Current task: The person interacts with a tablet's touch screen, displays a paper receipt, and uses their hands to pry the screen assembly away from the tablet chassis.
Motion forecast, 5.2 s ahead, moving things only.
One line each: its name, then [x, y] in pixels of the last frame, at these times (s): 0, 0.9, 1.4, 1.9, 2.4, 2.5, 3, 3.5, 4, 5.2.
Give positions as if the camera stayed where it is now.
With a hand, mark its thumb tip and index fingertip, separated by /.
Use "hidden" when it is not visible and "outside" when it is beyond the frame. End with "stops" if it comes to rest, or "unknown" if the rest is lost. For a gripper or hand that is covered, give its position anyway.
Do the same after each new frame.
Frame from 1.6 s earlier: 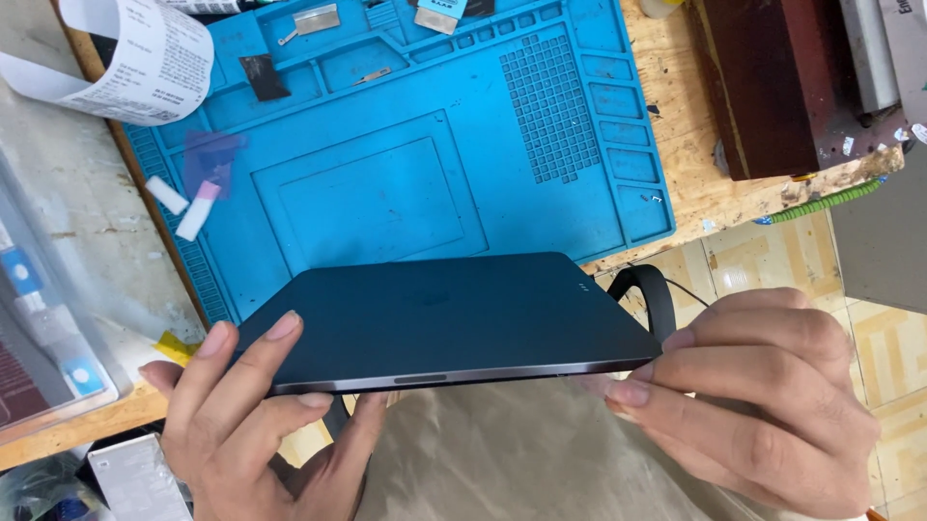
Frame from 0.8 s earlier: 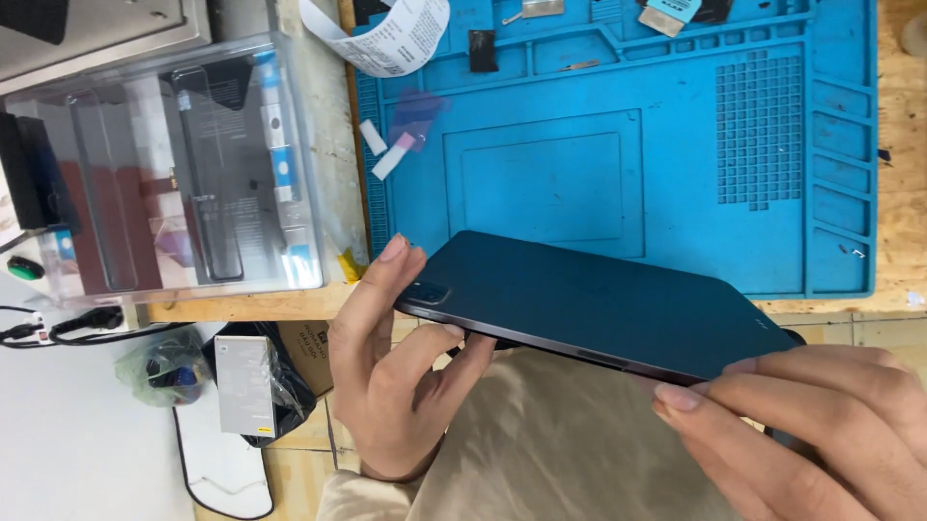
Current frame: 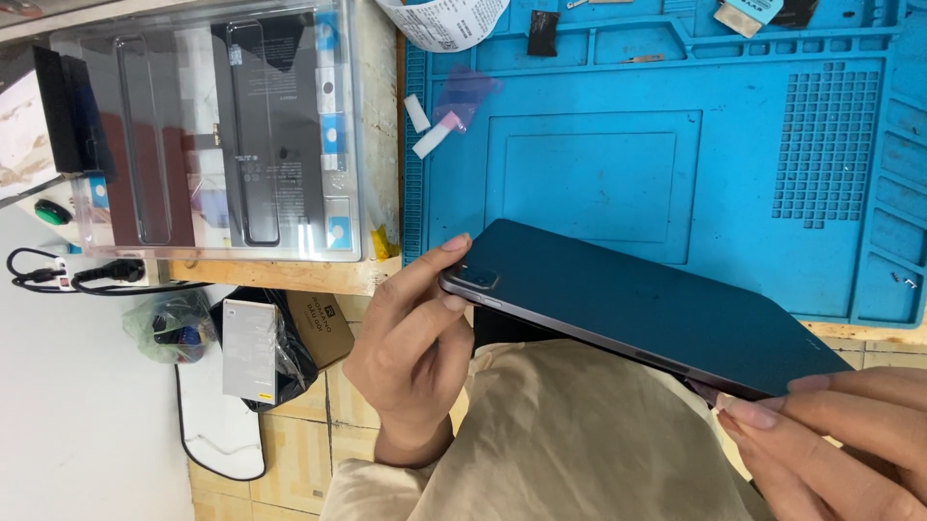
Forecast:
dark gray tablet: [637, 314] [626, 243] [625, 259] [644, 336] [726, 359] [697, 325] [707, 369] [763, 385] [763, 381] [722, 388]
thin purple plastic pry card: [707, 394] [854, 191] [810, 221] outside hidden hidden hidden hidden outside outside
left hand: [443, 291]/[460, 304] [420, 208]/[427, 213] [439, 221]/[425, 214] [521, 431]/[527, 389] outside outside outside outside outside outside/[742, 508]
right hand: [733, 444]/[725, 391] [886, 215]/[773, 226] [853, 221]/[873, 224] outside outside [880, 303]/[875, 318] outside/[913, 325] outside outside outside

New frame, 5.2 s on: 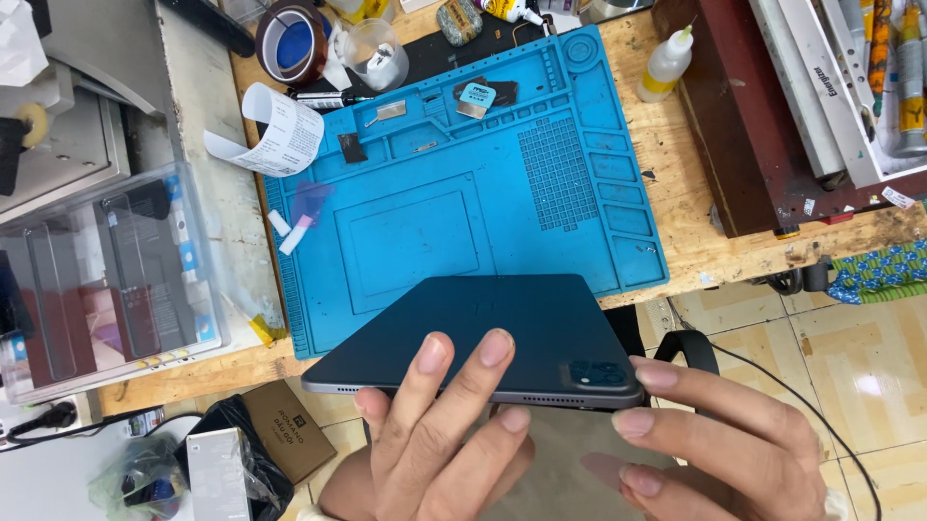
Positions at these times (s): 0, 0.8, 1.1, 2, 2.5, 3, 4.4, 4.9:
dark gray tablet: [485, 340] [486, 346] [490, 341] [464, 330] [469, 341] [474, 347] [476, 338] [460, 339]
thin purple plastic pry card: [605, 469] [610, 472] [614, 467] [626, 418] [615, 430] [557, 465] [592, 452] [552, 414]
left hand: [508, 437]/[516, 425] [485, 459]/[531, 434] [502, 414]/[538, 421] [500, 381]/[525, 439] [507, 393]/[522, 447] [454, 412]/[470, 428] [433, 385]/[451, 425] [438, 389]/[458, 421]
right hand: [622, 474]/[628, 474] [635, 483]/[635, 471] [636, 476]/[632, 469] [643, 440]/[642, 416] [632, 455]/[633, 432] [597, 472]/[575, 458] [618, 439]/[618, 444] [561, 424]/[561, 399]

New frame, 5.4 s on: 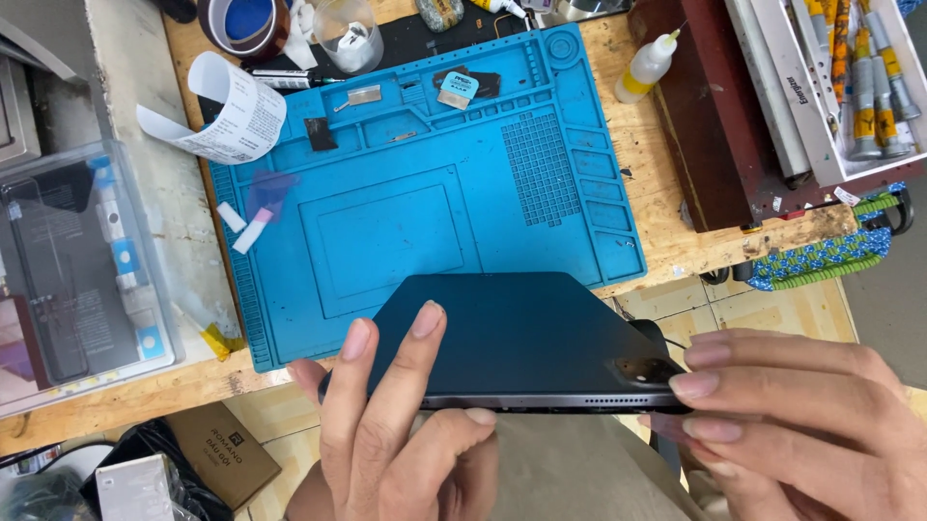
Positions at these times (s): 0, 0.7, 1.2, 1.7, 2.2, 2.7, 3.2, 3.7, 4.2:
thin purple plastic pry card: [666, 426] [595, 456] [551, 445] [562, 450] [569, 441] [572, 442] [577, 441] [578, 438] [582, 429]
left hand: [458, 401]/[485, 440] [475, 395]/[494, 438] [484, 412]/[494, 426] [421, 407]/[426, 413] [425, 429]/[435, 421] [412, 423]/[430, 422] [412, 416]/[425, 422] [414, 392]/[417, 406] [399, 379]/[421, 397]
right hand: [713, 436]/[695, 423] [614, 456]/[619, 442] [589, 441]/[562, 449] [592, 462]/[580, 460] [597, 428]/[589, 450] [601, 431]/[594, 448] [614, 447]/[598, 443] [598, 438]/[593, 441] [627, 441]/[596, 405]

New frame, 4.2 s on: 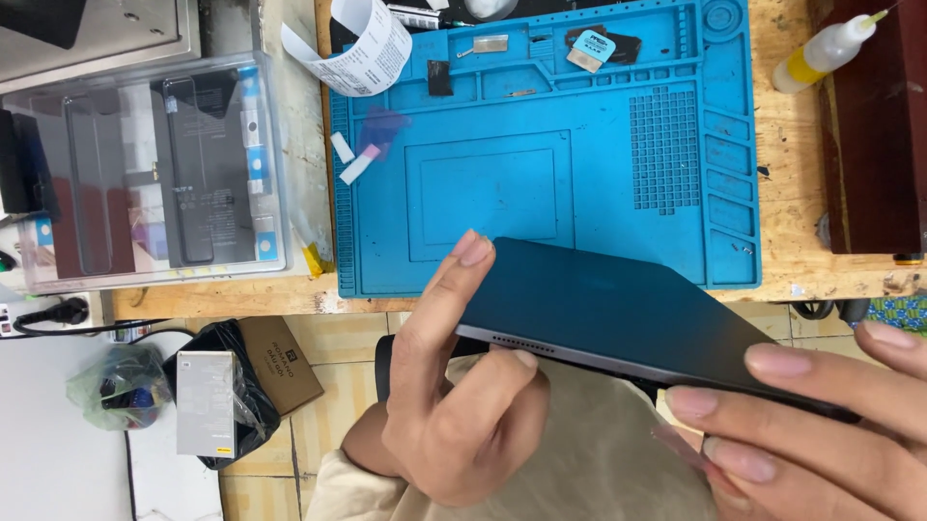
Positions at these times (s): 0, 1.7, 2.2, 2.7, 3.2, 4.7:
dark gray tablet: [608, 318] [572, 333] [575, 349] [578, 341] [557, 334] [692, 302]
thin purple plastic pry card: [681, 443] [553, 351] [548, 383] [536, 379] [521, 361] hidden
left hand: [496, 342]/[520, 367] [477, 336]/[517, 344] [484, 360]/[427, 383] [501, 369]/[442, 382] [502, 366]/[458, 386] [591, 293]/[514, 197]
right hand: [731, 469]/[708, 422] [562, 360]/[583, 352] [559, 390]/[578, 380] [540, 382]/[563, 387] [522, 376]/[546, 360] outside

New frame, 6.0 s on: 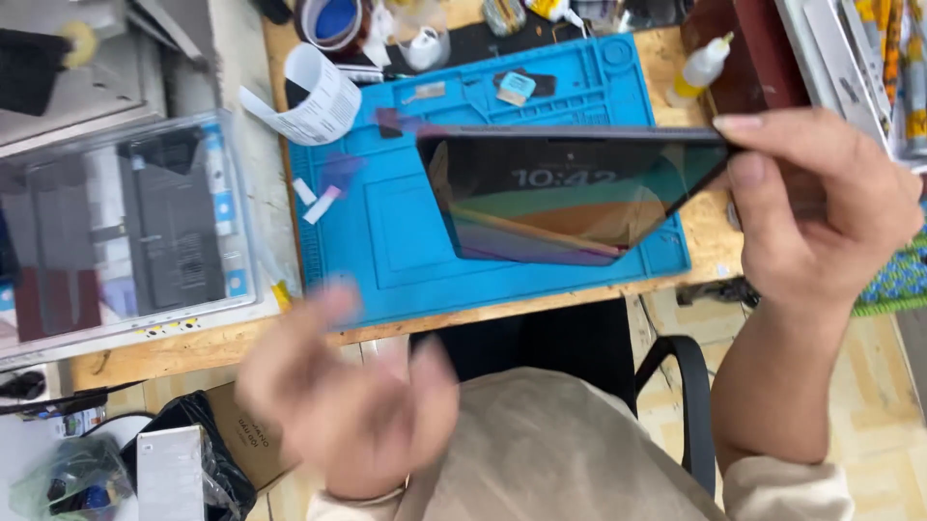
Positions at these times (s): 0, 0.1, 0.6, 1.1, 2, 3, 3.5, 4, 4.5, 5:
dark gray tablet: [565, 188] [566, 192] [545, 193] [433, 193] [478, 204] [445, 218] [441, 215] [434, 204] [421, 197] [408, 192]
thin purple plastic pry card: [398, 122] [397, 132] [395, 131] [466, 173] [589, 248] [579, 277] [577, 279] [580, 242] [576, 227] [555, 215]
left hand: [402, 336]/[385, 349] [432, 253]/[345, 209] [437, 206]/[452, 212] [340, 156]/[357, 118] [487, 210]/[485, 168] [516, 271]/[515, 261] [514, 270]/[511, 257] [531, 262]/[506, 245] [533, 251]/[507, 237] [528, 248]/[505, 238]
right hand: [741, 157]/[734, 127] [740, 172]/[740, 135] [726, 159]/[734, 137] [590, 270]/[596, 227] [600, 254]/[599, 249] [572, 289]/[571, 271] [575, 287]/[570, 267] [582, 250]/[600, 235] [572, 216]/[583, 210] [558, 204]/[560, 192]

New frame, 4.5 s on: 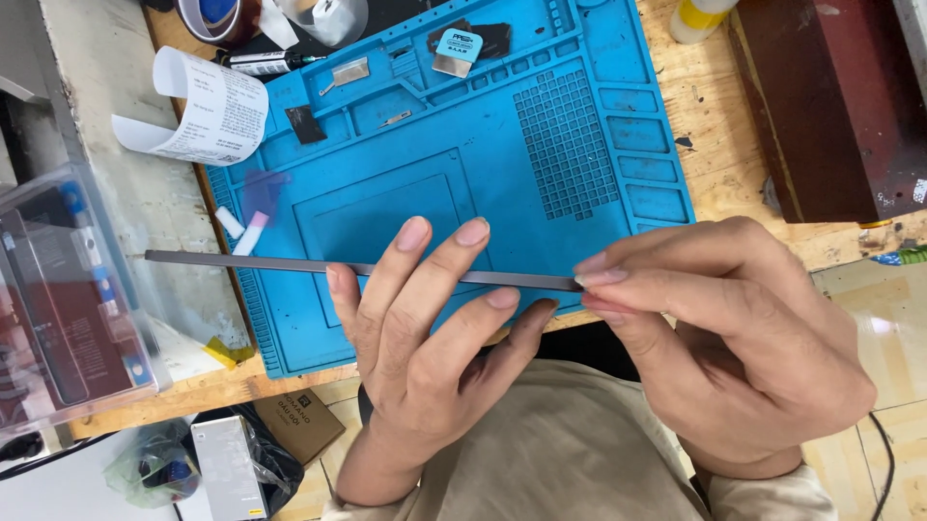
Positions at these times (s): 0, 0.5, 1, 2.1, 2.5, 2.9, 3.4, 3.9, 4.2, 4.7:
dark gray tablet: [377, 271] [357, 270] [352, 266] [443, 263] [448, 260] [439, 263] [455, 263] [459, 274] [458, 273] [446, 274]
thin purple plastic pry card: [597, 301] [561, 299] hidden [522, 278] [518, 278] [526, 281] [523, 273] [524, 291] [521, 294] [495, 302]
left hand: [544, 306]/[503, 303] [536, 304]/[501, 303] [526, 300]/[467, 295] [533, 300]/[495, 280] [537, 298]/[502, 274] [546, 303]/[504, 278] [543, 272]/[504, 240] [535, 283]/[501, 255] [532, 286]/[497, 256] [532, 291]/[500, 251]
right hand: [590, 281]/[605, 275] [566, 278]/[565, 265] [575, 272]/[518, 255] [623, 301]/[607, 290] [612, 313]/[608, 293] [597, 316]/[604, 295] [595, 282]/[604, 250] [581, 307]/[576, 269] [601, 318]/[597, 283] [605, 311]/[585, 289]

